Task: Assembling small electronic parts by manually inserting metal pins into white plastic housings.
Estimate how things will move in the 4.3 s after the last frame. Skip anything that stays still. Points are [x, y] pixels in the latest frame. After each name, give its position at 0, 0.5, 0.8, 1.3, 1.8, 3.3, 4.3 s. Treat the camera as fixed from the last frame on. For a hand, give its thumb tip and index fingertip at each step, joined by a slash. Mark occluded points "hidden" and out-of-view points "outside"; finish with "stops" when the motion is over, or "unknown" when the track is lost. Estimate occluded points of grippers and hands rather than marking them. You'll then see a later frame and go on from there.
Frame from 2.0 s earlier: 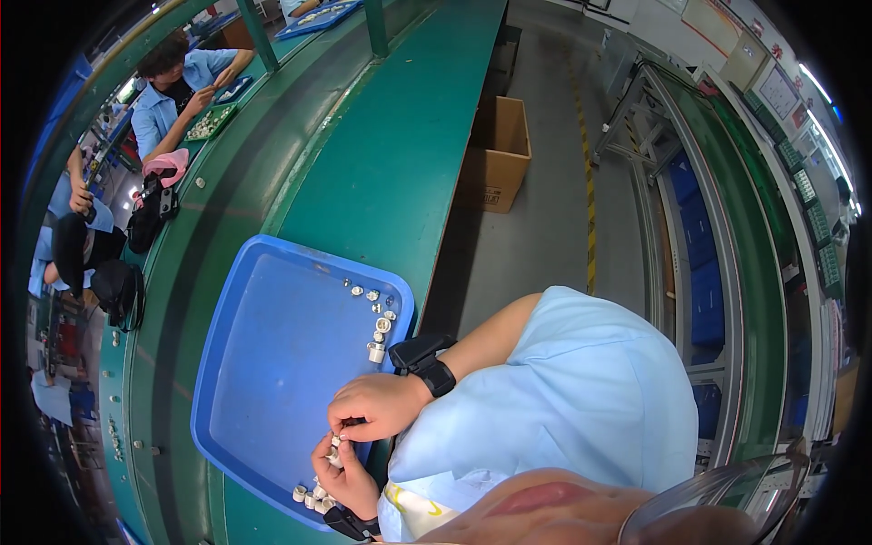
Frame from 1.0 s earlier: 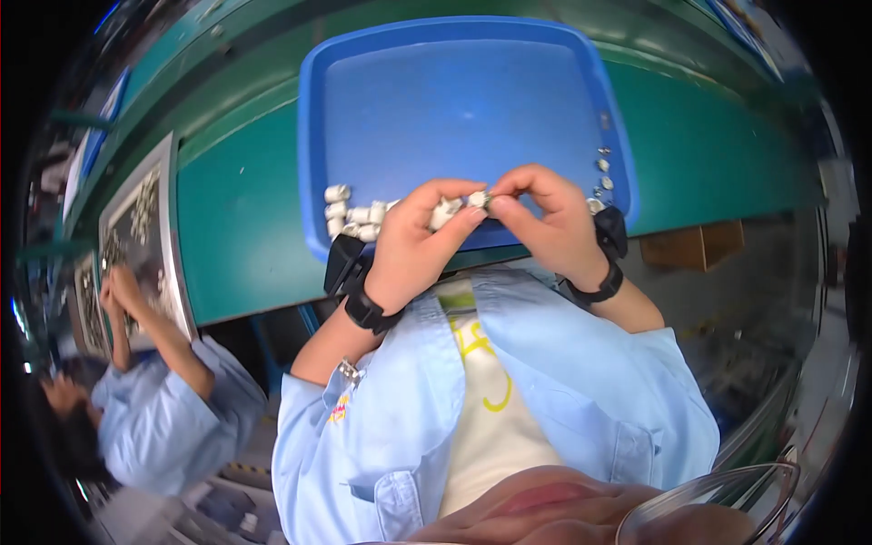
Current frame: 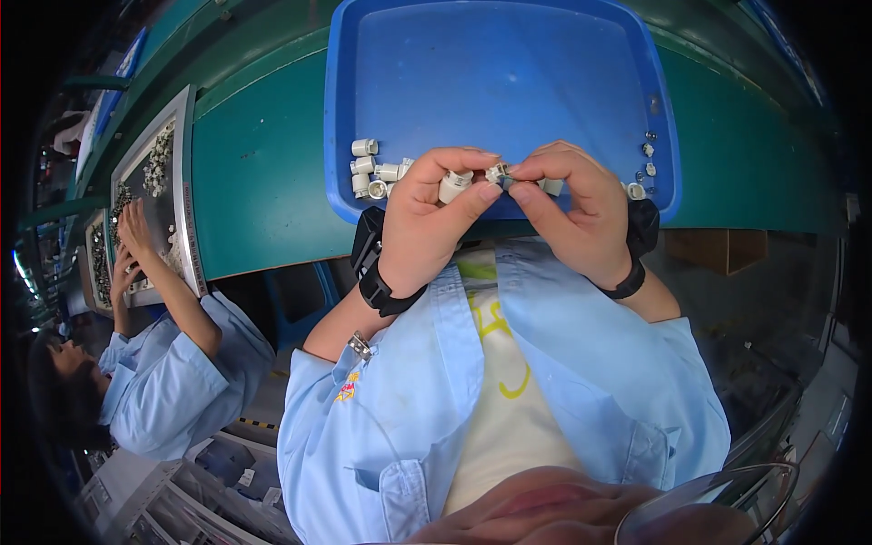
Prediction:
small white insert with metal contacts: [497, 173] [500, 177] [492, 177] [495, 178] [476, 178] [496, 181] [479, 196]
left hand: [490, 190]/[490, 160] [499, 189]/[497, 169] [490, 191]/[484, 174] [490, 191]/[484, 166] [467, 184]/[465, 161] [456, 192]/[449, 164] [474, 216]/[456, 194]
right hand: [520, 191]/[519, 175] [515, 198]/[511, 181] [512, 199]/[507, 180] [514, 198]/[508, 182] [495, 200]/[493, 189] [502, 198]/[497, 165] [485, 214]/[477, 182]

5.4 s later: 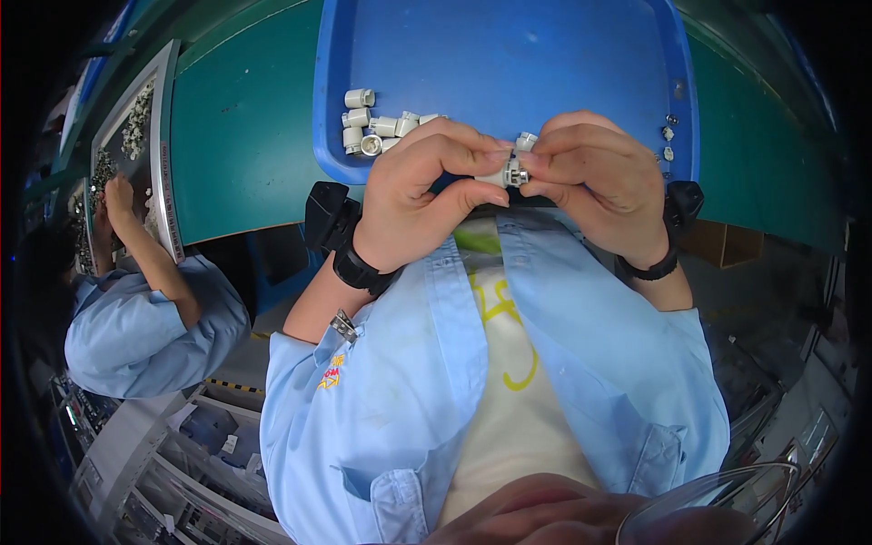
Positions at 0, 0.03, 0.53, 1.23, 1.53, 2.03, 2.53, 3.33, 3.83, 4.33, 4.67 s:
white plastic housing: [495, 173] [493, 173] [470, 171] [446, 183] [453, 186] [449, 179] [455, 188] [474, 216] [445, 134] hidden hidden
small white insert with metal contacts: [518, 173] [517, 173] [499, 170] [496, 171] [501, 178] [499, 170] [500, 182] [509, 209] [503, 146] hidden hidden
left hand: [502, 198]/[492, 166] [501, 198]/[491, 167] [493, 192]/[475, 163] [482, 195]/[469, 166] [481, 197]/[470, 169] [481, 192]/[472, 163] [487, 205]/[472, 172] [497, 227]/[480, 208] [483, 177]/[457, 130] [433, 58]/[417, 23] [397, 48]/[383, 19]
right hand: [529, 194]/[531, 166] [528, 194]/[529, 166] [508, 188]/[510, 166] [504, 187]/[507, 164] [503, 188]/[507, 165] [501, 188]/[505, 165] [506, 195]/[509, 172] [517, 220]/[514, 181] [504, 177]/[489, 119] unknown

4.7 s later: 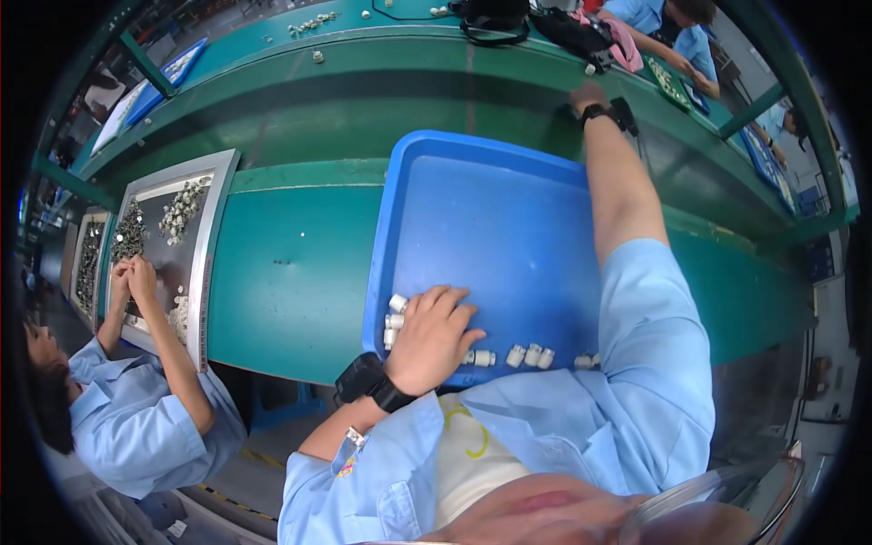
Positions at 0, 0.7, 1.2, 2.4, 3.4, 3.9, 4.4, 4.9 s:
white plastic housing: [586, 128] [558, 111] hidden hidden hidden hidden hidden hidden
white plastic housing: hidden hidden hidden [542, 394] [531, 395] [527, 396] [515, 400] [514, 391]
small white insert with metal contacts: hidden hidden hidden [587, 397] [557, 393] [552, 395] [540, 404] [541, 388]
left hand: [477, 334]/[471, 311] [479, 345]/[474, 318] [539, 366]/[537, 348] [561, 401]/[566, 391] [550, 399]/[553, 389] [547, 403]/[549, 391] [535, 402]/[537, 400] [535, 396]/[539, 383]
right hand: [568, 89]/[580, 92] [575, 228]/[567, 212] [608, 359]/[611, 339] [592, 401]/[589, 392] [565, 396]/[569, 393] [562, 398]/[566, 395] [548, 406]/[550, 400] [549, 392]/[552, 385]

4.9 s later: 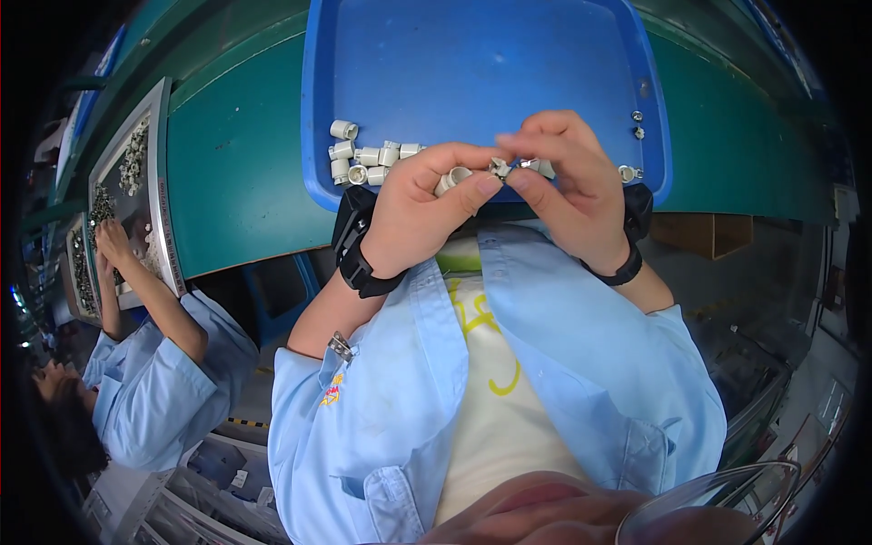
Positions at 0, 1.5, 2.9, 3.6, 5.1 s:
white plastic housing: [454, 180] [462, 158] [447, 186] [447, 199] outside
small white insert with metal contacts: [500, 168] [537, 156] [459, 185] [456, 200] outside
left hand: [493, 183]/[498, 165] [463, 145]/[476, 141] [436, 155]/[451, 180] [438, 170]/[441, 188] [405, 84]/[382, 59]
right hand: [517, 174]/[516, 157] [553, 171]/[547, 140] [479, 194]/[462, 178] [465, 207]/[466, 186] outside

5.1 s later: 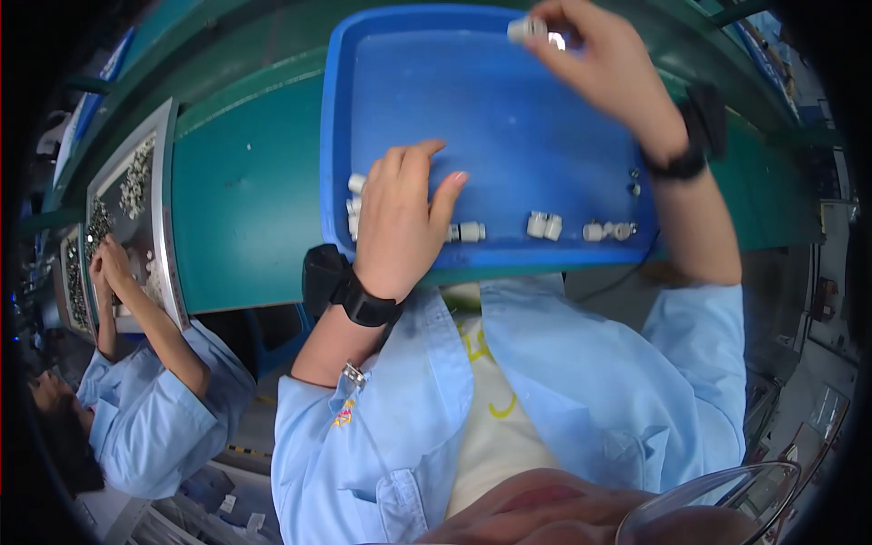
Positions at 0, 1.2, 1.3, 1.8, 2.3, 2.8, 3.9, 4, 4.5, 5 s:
white plastic housing: [471, 232] [471, 232] [471, 232] [539, 217] [537, 204] [533, 216] [511, 227] [510, 226] [506, 235] [501, 244]
small white insert with metal contacts: hidden [640, 188] [640, 188] [640, 188] [637, 191] [633, 194] [544, 226] [543, 226] [523, 229] [528, 242]
left hand: [459, 177]/[439, 149] [471, 175]/[463, 154] [476, 177]/[467, 157] [573, 239]/[566, 225] [588, 233]/[581, 215] [579, 237]/[578, 215] [555, 247]/[555, 233] [553, 246]/[554, 233] [533, 249]/[528, 238] [539, 270]/[532, 254]
right hand: [532, 45]/[532, 23] [580, 220]/[567, 189] [575, 226]/[564, 194] [597, 233]/[596, 219] [645, 206]/[650, 191] [640, 211]/[642, 198] [567, 253]/[574, 243] [566, 252]/[573, 243] [550, 253]/[558, 249] [548, 260]/[545, 249]

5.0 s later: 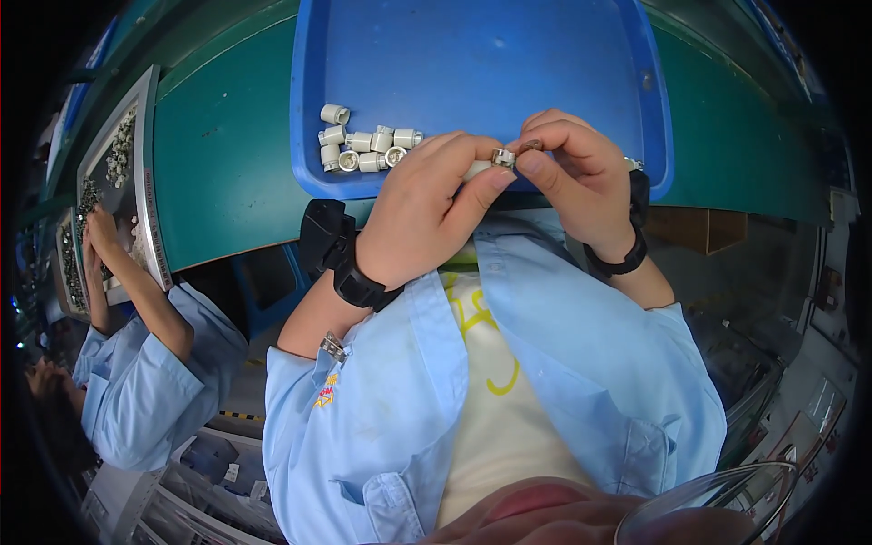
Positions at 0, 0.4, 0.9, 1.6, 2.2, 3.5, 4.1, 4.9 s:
small white insert with metal contacts: [504, 158] [510, 173] [510, 167] [503, 166] [489, 173] stops
left hand: [509, 180]/[499, 161] [513, 190]/[503, 168] [521, 185]/[511, 160] [469, 119]/[494, 148] [466, 130]/[482, 157] [464, 149]/[468, 164] [461, 149]/[470, 164] [450, 151]/[462, 159]
right hand: [521, 166]/[518, 153] [529, 176]/[519, 154] [534, 173]/[530, 151] [526, 178]/[531, 151] [506, 188]/[505, 170] [502, 189]/[504, 171] [502, 192]/[500, 174] [491, 186]/[497, 168]

